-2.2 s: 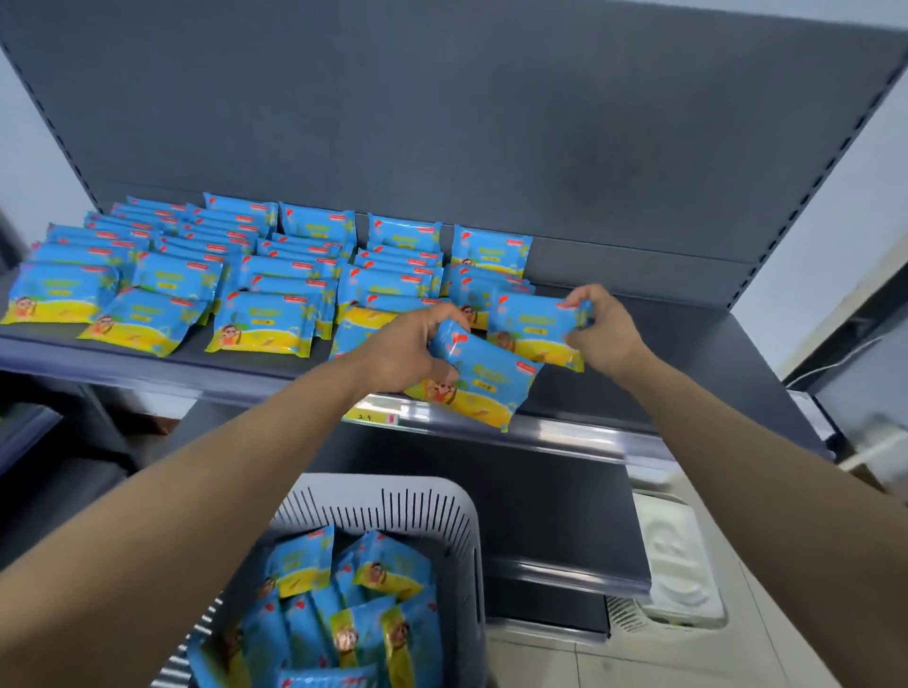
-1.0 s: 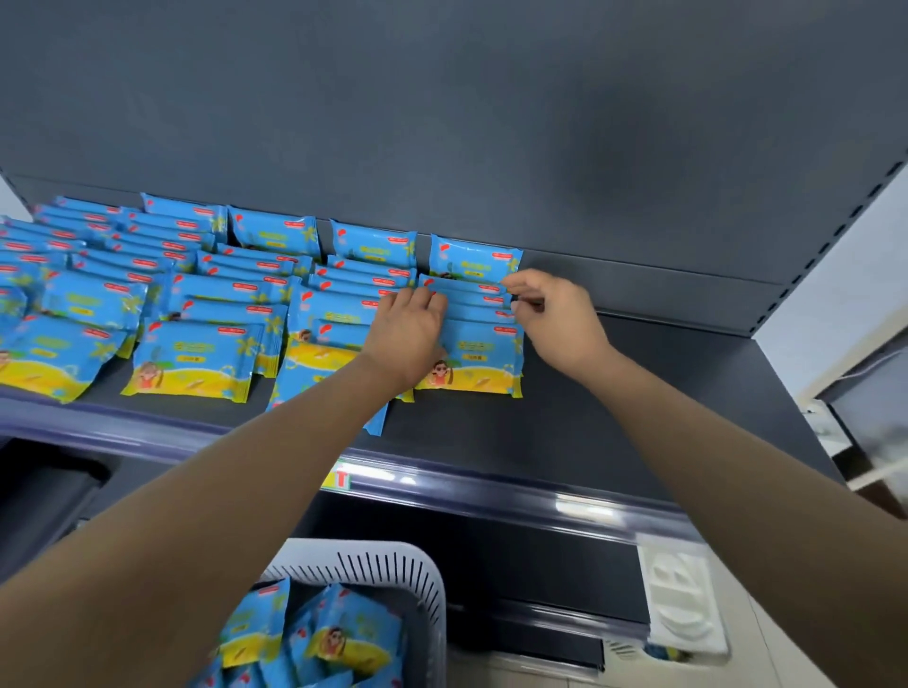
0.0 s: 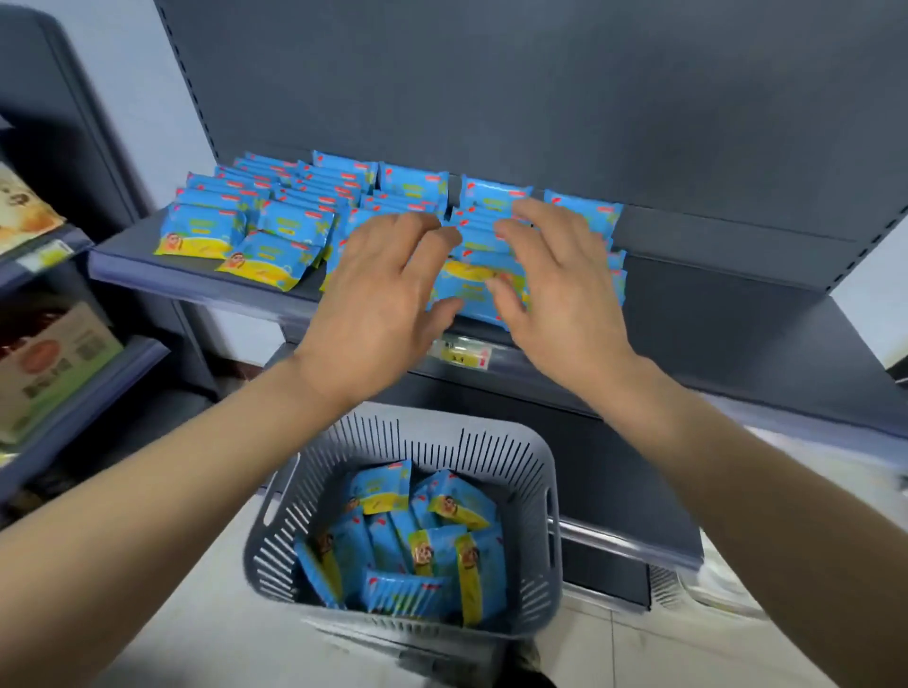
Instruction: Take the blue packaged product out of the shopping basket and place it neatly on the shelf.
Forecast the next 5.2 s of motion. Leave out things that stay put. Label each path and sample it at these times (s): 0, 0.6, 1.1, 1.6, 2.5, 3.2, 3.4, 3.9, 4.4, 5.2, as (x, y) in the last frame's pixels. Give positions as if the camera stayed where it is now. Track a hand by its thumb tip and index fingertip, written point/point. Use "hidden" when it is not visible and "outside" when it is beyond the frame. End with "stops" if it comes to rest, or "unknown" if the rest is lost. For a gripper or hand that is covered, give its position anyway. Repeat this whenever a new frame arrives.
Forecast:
blue and yellow wipes pack: (437, 550) (437, 550) (433, 533) (453, 485) (532, 370) (588, 296) (580, 279) (590, 272) stops
blue and yellow wipes pack: (380, 487) (389, 486) (390, 485) (392, 489) (426, 445) (537, 336) (551, 308) (574, 301) (572, 311) (572, 311)
left hand: (448, 298)/(442, 238) (373, 521)/(378, 493) (375, 506)/(373, 484) (389, 500)/(378, 459) (434, 424)/(433, 412) (528, 322)/(536, 310) (546, 296)/(553, 285) (564, 288)/(566, 260) (551, 235)/(556, 190) (436, 276)/(434, 195)
right hand: (498, 280)/(507, 232) (442, 536)/(446, 522) (445, 522)/(449, 510) (458, 469)/(466, 467) (534, 321)/(543, 343) (598, 298)/(592, 273) (594, 277)/(597, 263) (619, 230)/(614, 227) (605, 198)/(620, 168) (469, 267)/(490, 207)

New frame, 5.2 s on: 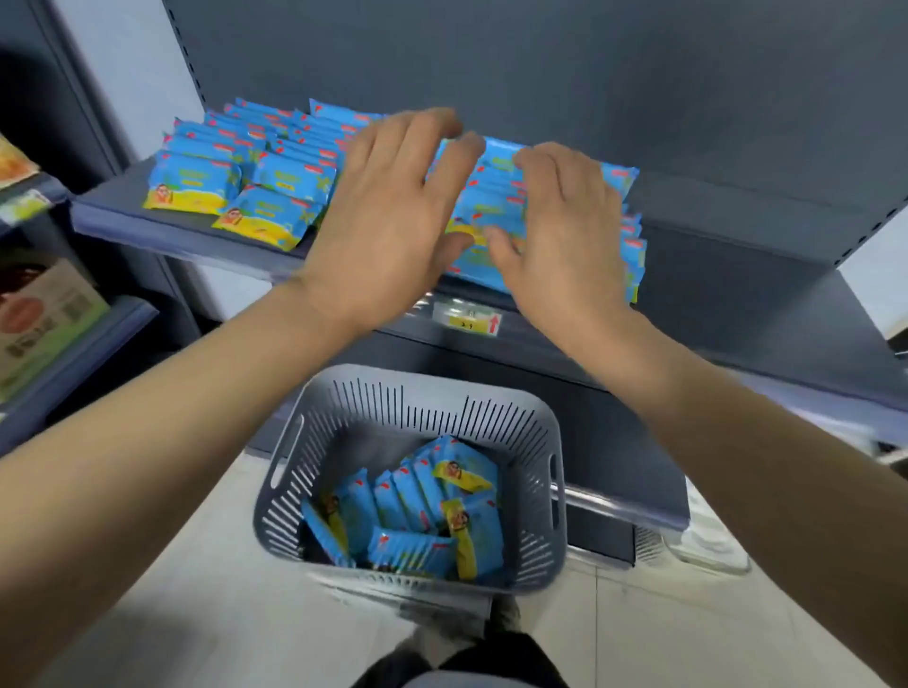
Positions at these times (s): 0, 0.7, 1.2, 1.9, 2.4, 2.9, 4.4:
blue and yellow wipes pack: (465, 465) (455, 460) (458, 465) (493, 462) (484, 432) (571, 271) (697, 178)
blue and yellow wipes pack: (430, 482) (430, 482) (430, 482) (431, 493) (434, 511) (501, 380) (690, 215)
left hand: (461, 233)/(463, 143) (407, 465)/(411, 436) (422, 486)/(418, 455) (423, 489)/(419, 450) (429, 508)/(428, 485) (490, 373)/(494, 345) (672, 207)/(665, 187)
right hand: (495, 225)/(520, 160) (458, 472)/(476, 457) (451, 486)/(480, 455) (501, 444)/(498, 436) (503, 437)/(496, 408) (602, 260)/(582, 229) (745, 156)/(723, 159)

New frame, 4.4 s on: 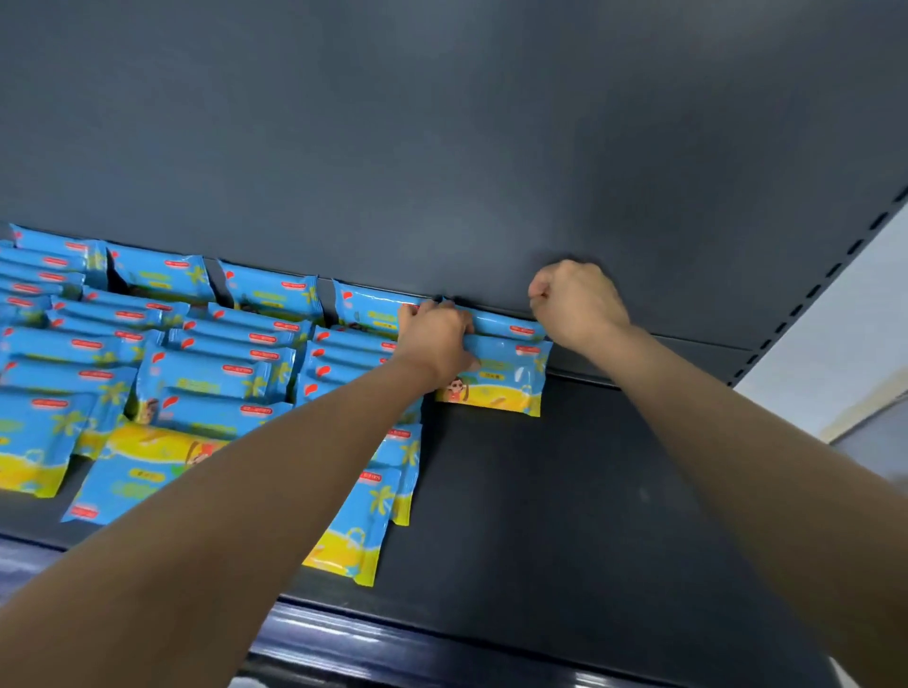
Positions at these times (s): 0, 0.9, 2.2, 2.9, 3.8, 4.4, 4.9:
blue and yellow wipes pack: (495, 373) (490, 347) stops
blue and yellow wipes pack: outside outside outside outside (576, 448) (506, 377) (500, 361)
blue and yellow wipes pack: hidden hidden outside outside (480, 575) (488, 472) (495, 409)
left hand: (478, 357)/(471, 329) (79, 458)/(61, 371) outside outside (456, 547)/(463, 516) (465, 439)/(473, 416) (467, 367)/(474, 332)
right hand: (549, 296)/(529, 296) (172, 397)/(191, 305) outside outside (572, 431)/(572, 402) (506, 356)/(520, 359) (549, 323)/(546, 314)

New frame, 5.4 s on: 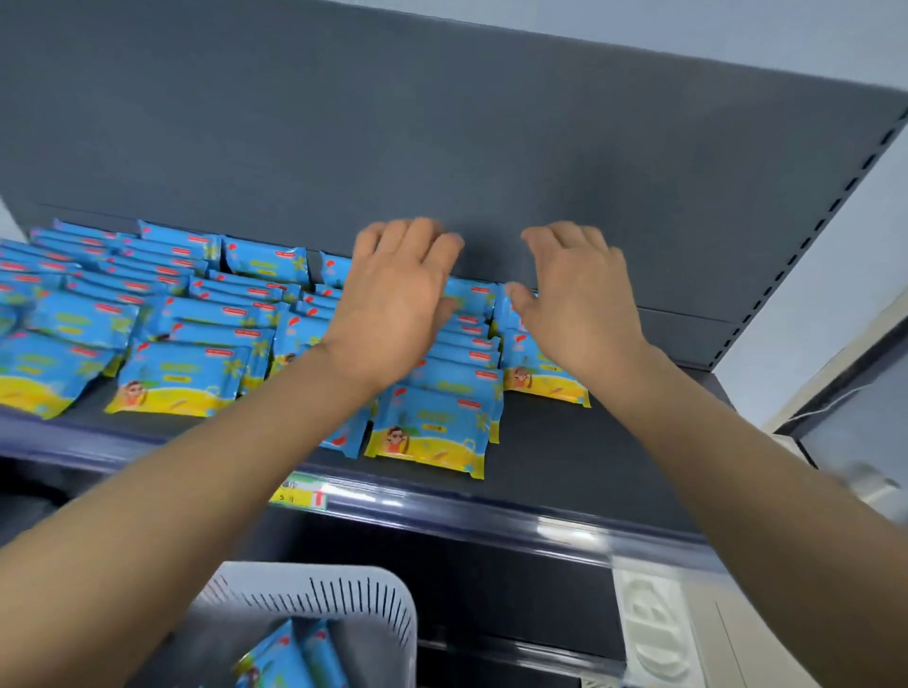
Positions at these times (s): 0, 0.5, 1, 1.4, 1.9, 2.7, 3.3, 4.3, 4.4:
blue and yellow wipes pack: (277, 658) (277, 658) (277, 658) (281, 682) (279, 628) (597, 385) (556, 363) hidden hidden
blue and yellow wipes pack: hidden outside outside outside outside (529, 487) (571, 418) (552, 396) (552, 396)
left hand: (444, 301)/(447, 244) (180, 495)/(163, 408) outside/(213, 656) outside (196, 674)/(220, 628) (496, 469)/(491, 448) (554, 400)/(547, 387) (496, 305)/(499, 254) (455, 289)/(457, 225)
right hand: (515, 278)/(528, 241) (257, 435)/(274, 380) (280, 673)/(288, 649) outside/(302, 681) (309, 624)/(305, 631) (622, 390)/(623, 362) (581, 366)/(581, 350) (546, 276)/(557, 237) (517, 263)/(533, 215)

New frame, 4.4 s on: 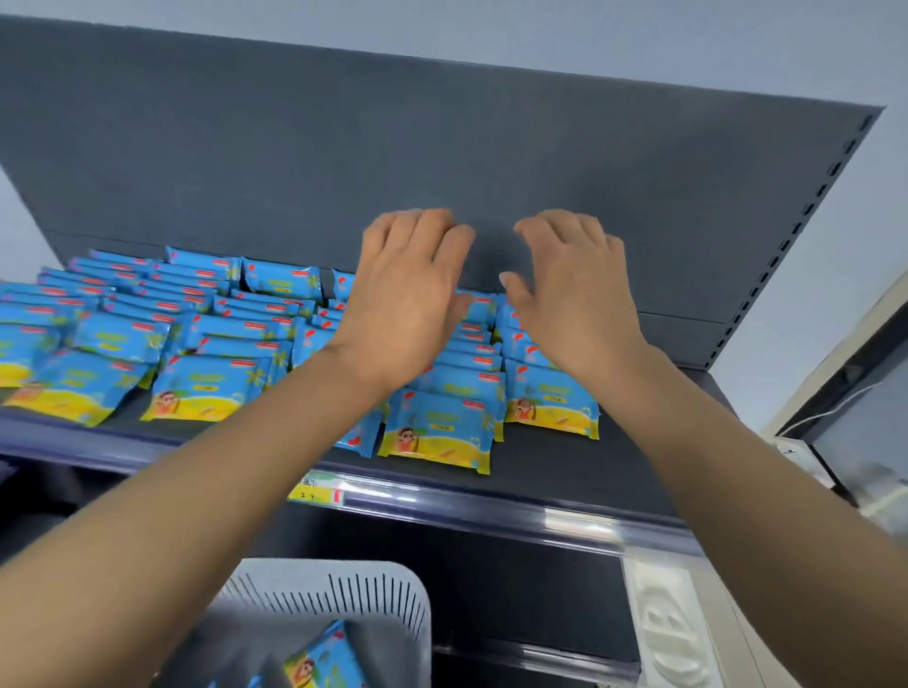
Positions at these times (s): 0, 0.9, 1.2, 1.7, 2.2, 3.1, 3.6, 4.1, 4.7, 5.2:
blue and yellow wipes pack: (325, 661) (325, 661) (325, 661) (325, 687) (325, 670) (592, 439) (560, 395) (557, 387) stops
blue and yellow wipes pack: outside outside outside outside outside (518, 524) (553, 458) (572, 426) (559, 447) (559, 447)
left hand: (454, 295)/(454, 239) (145, 527)/(135, 456) (197, 660)/(216, 607) outside/(273, 667) outside/(250, 681) (478, 503)/(465, 476) (508, 448)/(504, 431) (545, 417)/(539, 394) (526, 396)/(519, 350) (262, 515)/(264, 451)
right hand: (508, 270)/(521, 228) (205, 498)/(219, 443) (279, 633)/(297, 604) outside/(354, 659) (332, 670)/(346, 645) (617, 430)/(602, 396) (576, 394)/(585, 390) (608, 352)/(591, 341) (585, 367)/(575, 350) (323, 432)/(319, 399)

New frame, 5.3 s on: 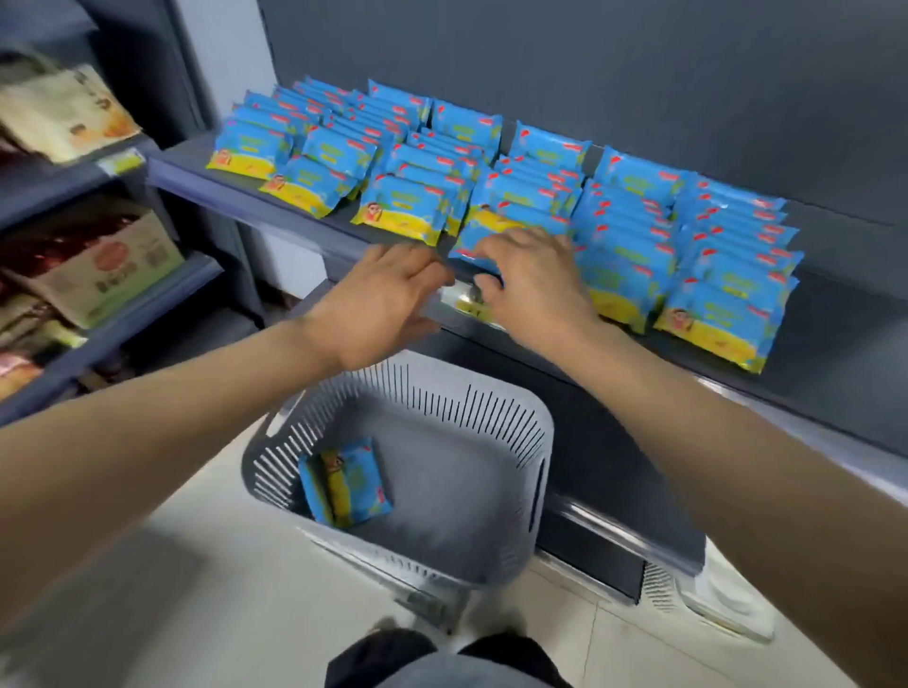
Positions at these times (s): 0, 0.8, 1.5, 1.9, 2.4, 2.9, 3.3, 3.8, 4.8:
blue and yellow wipes pack: (355, 482) (356, 478) (403, 441) (462, 387) (697, 295) (763, 324) (736, 280) (750, 267) (750, 267)
blue and yellow wipes pack: (315, 491) (310, 495) (323, 498) (381, 417) (618, 319) (754, 303) (755, 296) (764, 285) (750, 275)
left hand: (425, 325)/(439, 280) (303, 459)/(326, 454) (309, 457)/(322, 460) (374, 396)/(379, 391) (581, 301)/(564, 295) (693, 287)/(678, 288) (702, 287)/(688, 288) (715, 277)/(715, 249) (509, 186)/(509, 134)
right hand: (479, 270)/(478, 248) (355, 485)/(375, 474) (409, 442)/(415, 431) (470, 390)/(479, 379) (703, 295)/(719, 279) (764, 331)/(772, 312) (763, 281)/(774, 272) (804, 247)/(794, 242) (581, 185)/(583, 157)

